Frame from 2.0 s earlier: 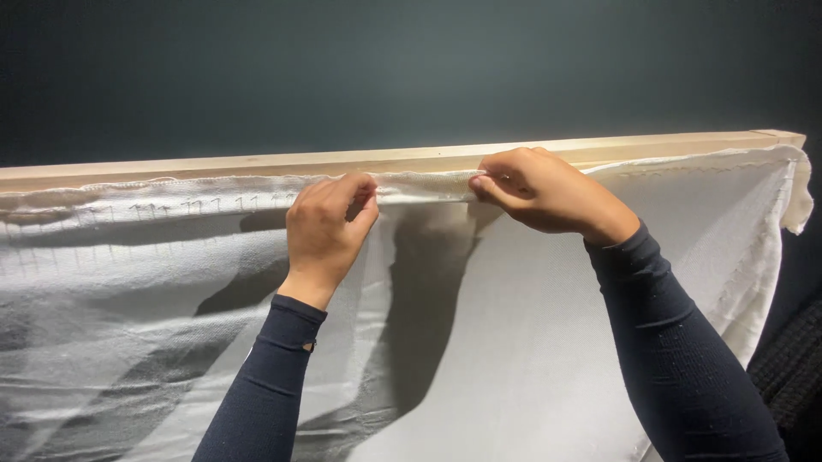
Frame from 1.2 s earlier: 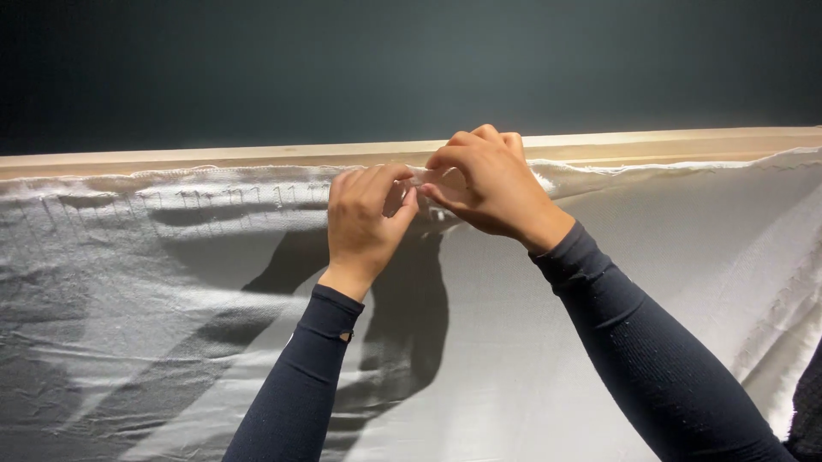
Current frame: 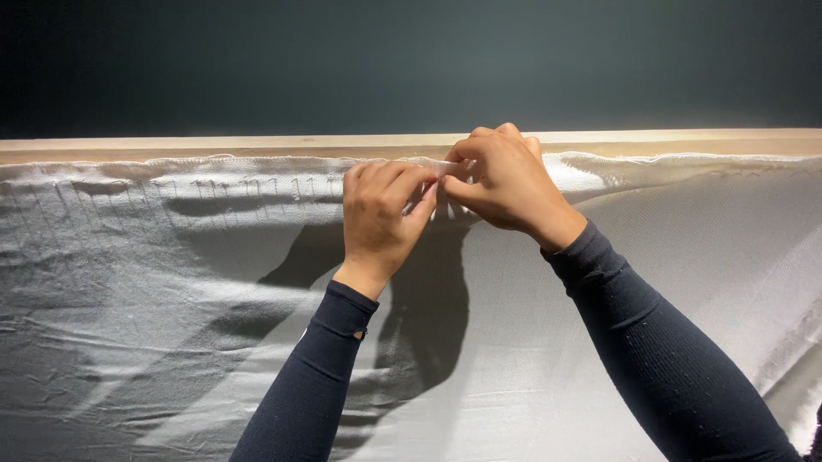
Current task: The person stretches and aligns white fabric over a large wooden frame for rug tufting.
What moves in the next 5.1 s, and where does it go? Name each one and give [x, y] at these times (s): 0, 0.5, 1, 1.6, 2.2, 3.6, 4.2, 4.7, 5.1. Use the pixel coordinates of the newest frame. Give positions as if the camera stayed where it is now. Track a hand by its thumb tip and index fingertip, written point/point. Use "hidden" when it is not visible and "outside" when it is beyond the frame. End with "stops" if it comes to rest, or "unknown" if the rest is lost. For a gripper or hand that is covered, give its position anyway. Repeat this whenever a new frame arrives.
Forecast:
white tufting fabric: [430, 308] [430, 309] [428, 309] [431, 309] [424, 305] [414, 306] [409, 307] stops
left hand: [435, 186]/[431, 179] [436, 188]/[434, 178] [439, 186]/[434, 181] [441, 186]/[436, 186] [442, 184]/[438, 180] [442, 192]/[443, 178] stops
right hand: [443, 182]/[456, 173] [441, 184]/[452, 178] [453, 189]/[460, 169] [450, 211]/[450, 194] [462, 188]/[474, 153] [457, 191]/[467, 182] [457, 192]/[473, 175] [462, 190]/[473, 184] [463, 185]/[473, 179]

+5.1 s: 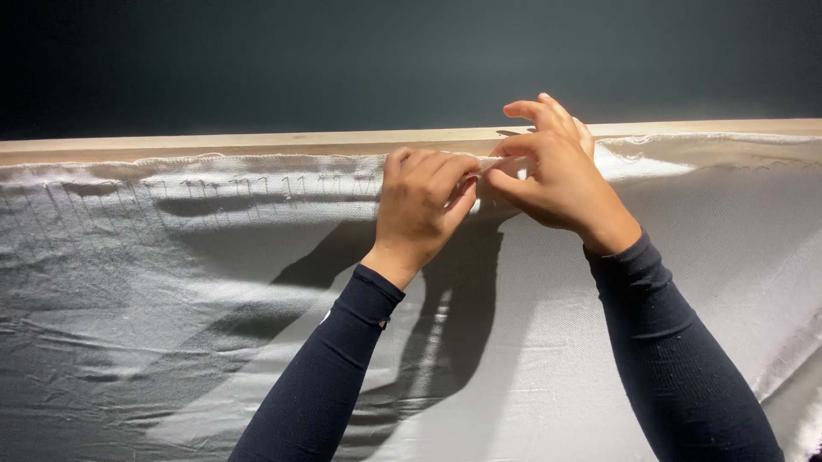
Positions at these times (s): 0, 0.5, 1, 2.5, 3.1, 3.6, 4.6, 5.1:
left hand: [473, 184]/[475, 168] [477, 184]/[477, 169] [481, 181]/[476, 175] [492, 181]/[489, 150] [491, 176]/[488, 146] [493, 181]/[493, 153] stops
right hand: [488, 176]/[498, 169] [490, 180]/[495, 169] [490, 179]/[499, 167] [499, 187]/[508, 173] [496, 177]/[502, 172] [503, 183]/[526, 159] [517, 176]/[522, 165] [513, 182]/[522, 167]

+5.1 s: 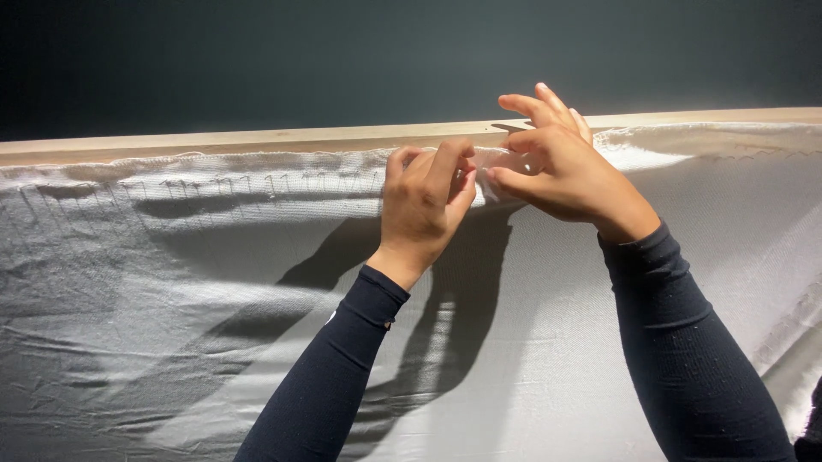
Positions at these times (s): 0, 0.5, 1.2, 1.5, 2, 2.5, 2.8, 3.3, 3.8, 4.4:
left hand: [473, 172]/[470, 153] [476, 173]/[471, 154] [476, 174]/[471, 160] [481, 180]/[478, 169] stops
right hand: [494, 179]/[503, 163] [497, 175]/[509, 165] [490, 175]/[504, 164] [495, 183]/[515, 158] [505, 177]/[510, 167] [508, 172]/[512, 164] [507, 170]/[510, 163] [500, 174]/[507, 165] [501, 172]/[520, 176] [503, 172]/[515, 160]

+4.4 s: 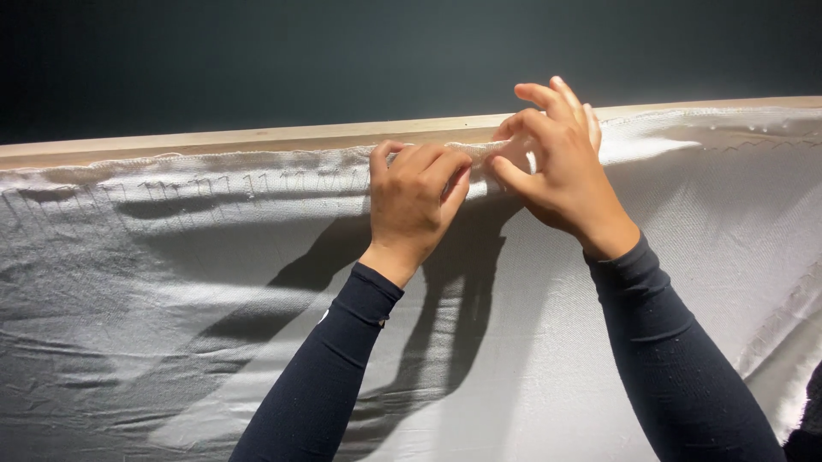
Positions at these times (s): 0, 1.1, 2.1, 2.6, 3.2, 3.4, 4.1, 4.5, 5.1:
white tufting fabric: [417, 303] [416, 299] [407, 306] [412, 305] [433, 296] [427, 295] stops
left hand: [468, 170]/[466, 165] [474, 168]/[470, 161] [476, 170]/[475, 156] [477, 174]/[480, 143] [486, 177]/[472, 150] [481, 178]/[472, 158] [473, 169]/[469, 164] stops
right hand: [494, 168]/[505, 156] [477, 175]/[484, 178] [485, 179]/[504, 152] [502, 149]/[510, 146] [540, 187]/[563, 166] [530, 171]/[554, 131] [524, 142]/[533, 141] [504, 159]/[508, 148] [505, 159]/[514, 150]

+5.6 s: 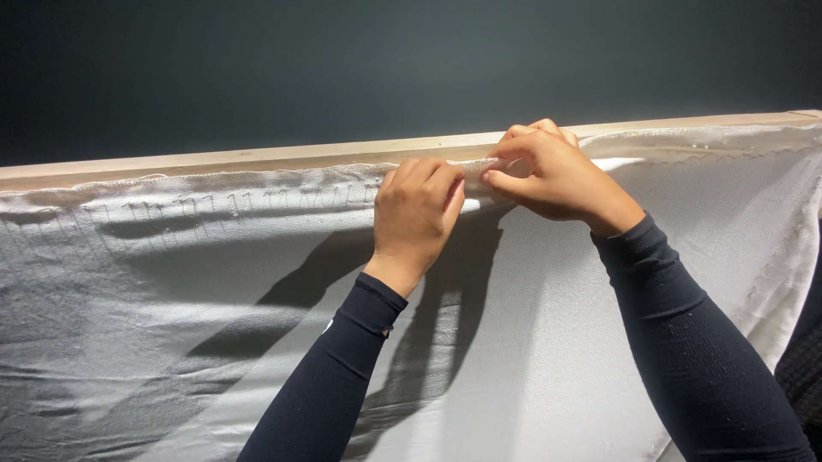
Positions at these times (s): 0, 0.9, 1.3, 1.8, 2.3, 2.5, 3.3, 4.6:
left hand: [463, 184]/[457, 180] [465, 184]/[461, 177] [465, 183]/[461, 178] [466, 183]/[463, 179] [466, 185]/[463, 179] [467, 186]/[463, 180] [470, 186]/[464, 180] [479, 181]/[479, 174]

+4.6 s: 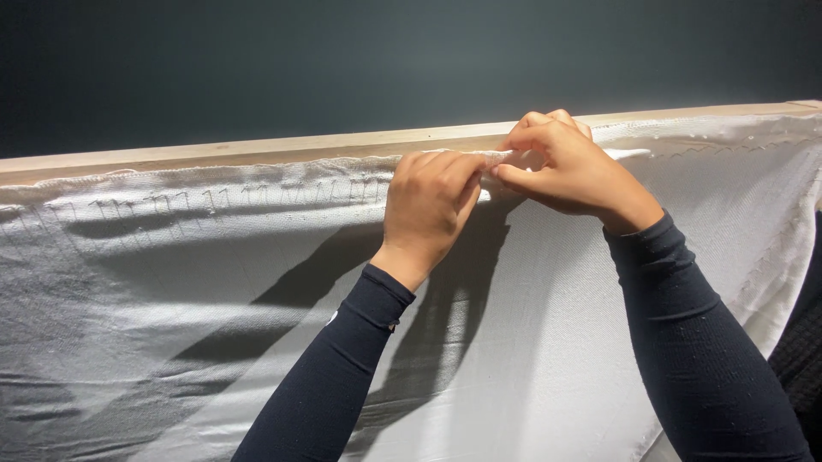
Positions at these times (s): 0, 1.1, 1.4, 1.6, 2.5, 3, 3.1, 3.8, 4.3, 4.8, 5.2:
left hand: [480, 175]/[480, 167] [481, 176]/[483, 165] [484, 174]/[483, 165] [484, 175]/[483, 165] [489, 174]/[487, 164] [495, 178]/[495, 162] [495, 177]/[493, 164] [496, 172]/[490, 166] [497, 177]/[493, 171] [493, 188]/[488, 178] [497, 186]/[494, 179]
right hand: [492, 173]/[501, 162] [495, 175]/[504, 159] [500, 174]/[508, 161] [500, 170]/[508, 159] [503, 170]/[508, 158] [507, 178]/[518, 150] [515, 184]/[526, 150] [525, 168]/[529, 153] [525, 174]/[529, 163] [509, 183]/[509, 173] [513, 184]/[515, 179]

